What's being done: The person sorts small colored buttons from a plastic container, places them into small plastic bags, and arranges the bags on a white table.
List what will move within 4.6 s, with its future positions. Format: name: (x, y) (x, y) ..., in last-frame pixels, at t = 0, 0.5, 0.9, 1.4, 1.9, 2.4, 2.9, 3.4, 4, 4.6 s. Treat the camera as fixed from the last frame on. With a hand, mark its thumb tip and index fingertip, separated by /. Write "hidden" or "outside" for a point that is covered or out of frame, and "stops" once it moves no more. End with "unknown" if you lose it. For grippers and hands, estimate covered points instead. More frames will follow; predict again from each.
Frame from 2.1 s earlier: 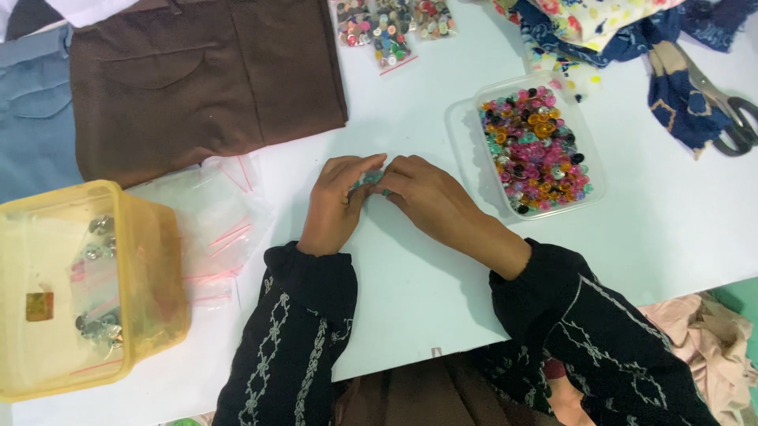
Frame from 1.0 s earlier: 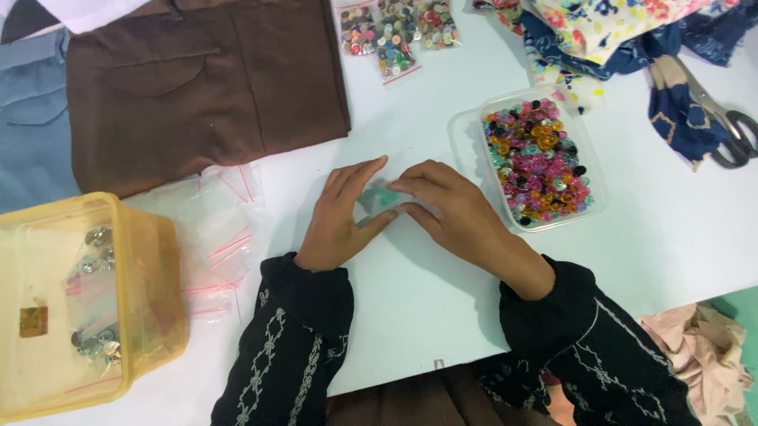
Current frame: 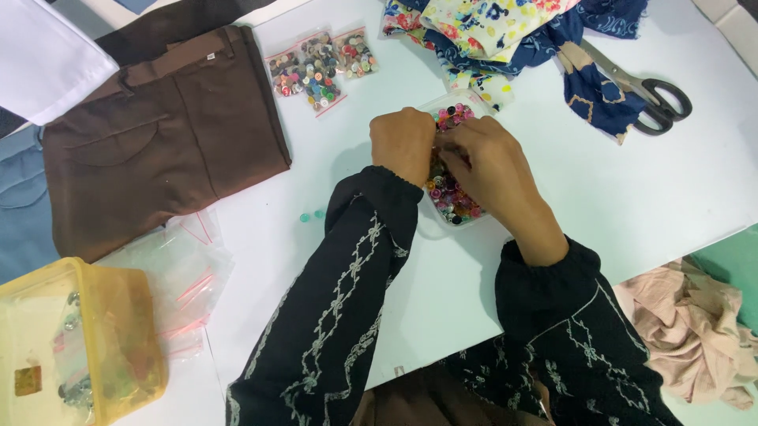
left hand: (402, 144)/(413, 153) (395, 151)/(403, 131) (295, 225)/(298, 212) (315, 239)/(288, 194) (311, 232)/(303, 202) stops
right hand: (443, 157)/(440, 143) (448, 138)/(439, 127) (347, 211)/(340, 208) (319, 229)/(307, 211) (327, 230)/(319, 209) (335, 247)/(318, 207) (336, 225)/(323, 204) (322, 227)/(316, 216) (322, 247)/(318, 234) (331, 216)/(331, 206)

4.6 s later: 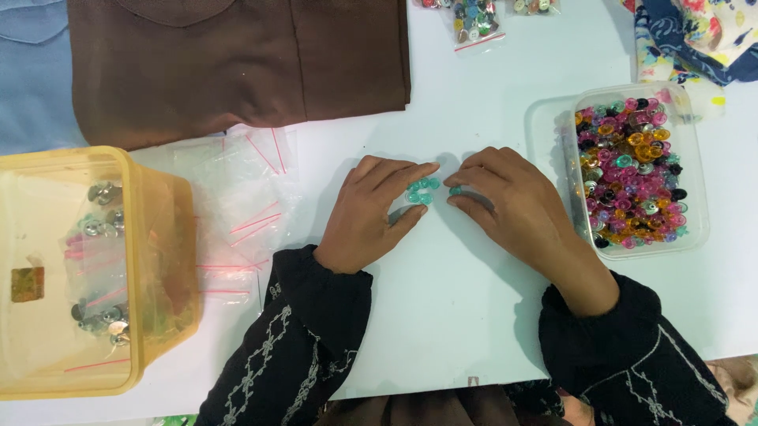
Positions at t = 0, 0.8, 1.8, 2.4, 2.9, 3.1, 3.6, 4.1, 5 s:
small pile of teal buttons: (423, 191) (423, 191) (415, 193) (416, 193) (432, 190) (434, 190) (435, 191) (439, 191) (428, 194)
left hand: (422, 203)/(437, 165) (423, 203)/(437, 164) (417, 205)/(430, 150) stops
right hand: (451, 194)/(454, 181) (457, 186)/(453, 182) (434, 192)/(426, 187) (439, 194)/(434, 194) (460, 187)/(452, 170) (462, 190)/(456, 174) (465, 183)/(461, 172) (472, 199)/(464, 178) (454, 193)/(449, 182)

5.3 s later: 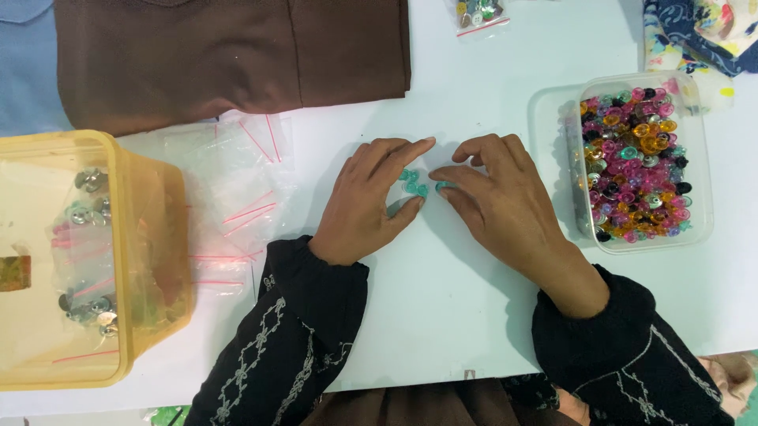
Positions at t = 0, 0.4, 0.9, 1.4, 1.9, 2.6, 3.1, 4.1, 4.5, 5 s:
left hand: (415, 196)/(431, 142) (414, 195)/(431, 141) (415, 196)/(429, 143) (415, 197)/(429, 141) (409, 200)/(428, 142) (411, 200)/(428, 144) (409, 200)/(428, 144) (417, 195)/(418, 180) stops
right hand: (448, 186)/(440, 177) (453, 191)/(444, 180) (476, 184)/(462, 159) (467, 185)/(459, 160) (446, 188)/(436, 164) (421, 193)/(412, 182) (434, 183)/(416, 175) (431, 181)/(433, 182) (439, 183)/(440, 172) (440, 182)/(441, 169)

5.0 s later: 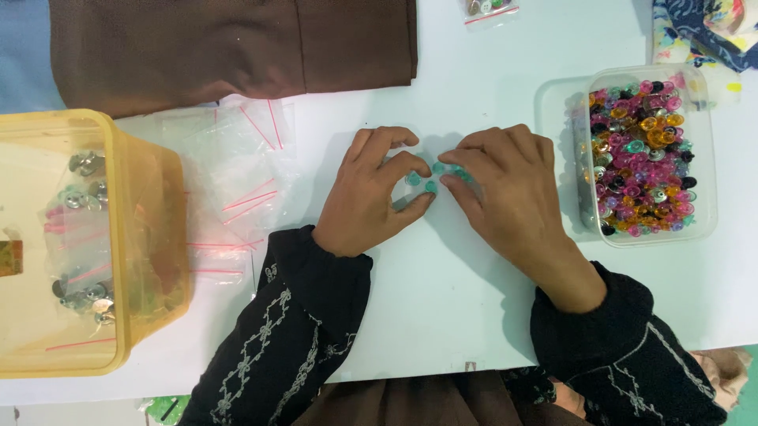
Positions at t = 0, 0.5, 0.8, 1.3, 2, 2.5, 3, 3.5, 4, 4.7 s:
small pile of teal buttons: (438, 175) (450, 171) (449, 172) (450, 174) (446, 175) (446, 177) (445, 180) (444, 180) (449, 185) (451, 187)
left hand: (427, 191)/(427, 174) (439, 187)/(430, 177) (440, 182)/(431, 158) (435, 195)/(421, 144) (426, 185)/(428, 155) (441, 196)/(442, 159) (442, 202)/(440, 156) (432, 204)/(439, 160) (432, 207)/(441, 162) (433, 211)/(444, 164)
right hand: (448, 172)/(449, 159) (474, 179)/(465, 153) (472, 178)/(466, 153) (458, 187)/(460, 149) (462, 185)/(451, 149) (459, 187)/(446, 152) (463, 196)/(452, 157) (468, 190)/(460, 166) (458, 203)/(454, 172) (449, 201)/(447, 174)

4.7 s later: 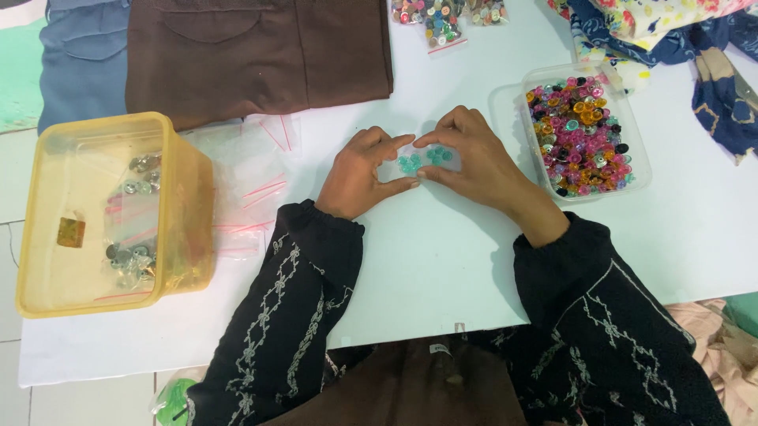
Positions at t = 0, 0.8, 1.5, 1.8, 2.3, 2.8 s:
left hand: (412, 181)/(414, 138) (414, 193)/(409, 126) (406, 176)/(406, 133) (403, 173)/(409, 140) (401, 167)/(410, 138) (406, 169)/(412, 132)
right hand: (422, 169)/(419, 147) (404, 177)/(398, 158) (420, 163)/(413, 157) (422, 170)/(417, 163) (435, 178)/(423, 148) (440, 162)/(426, 140)

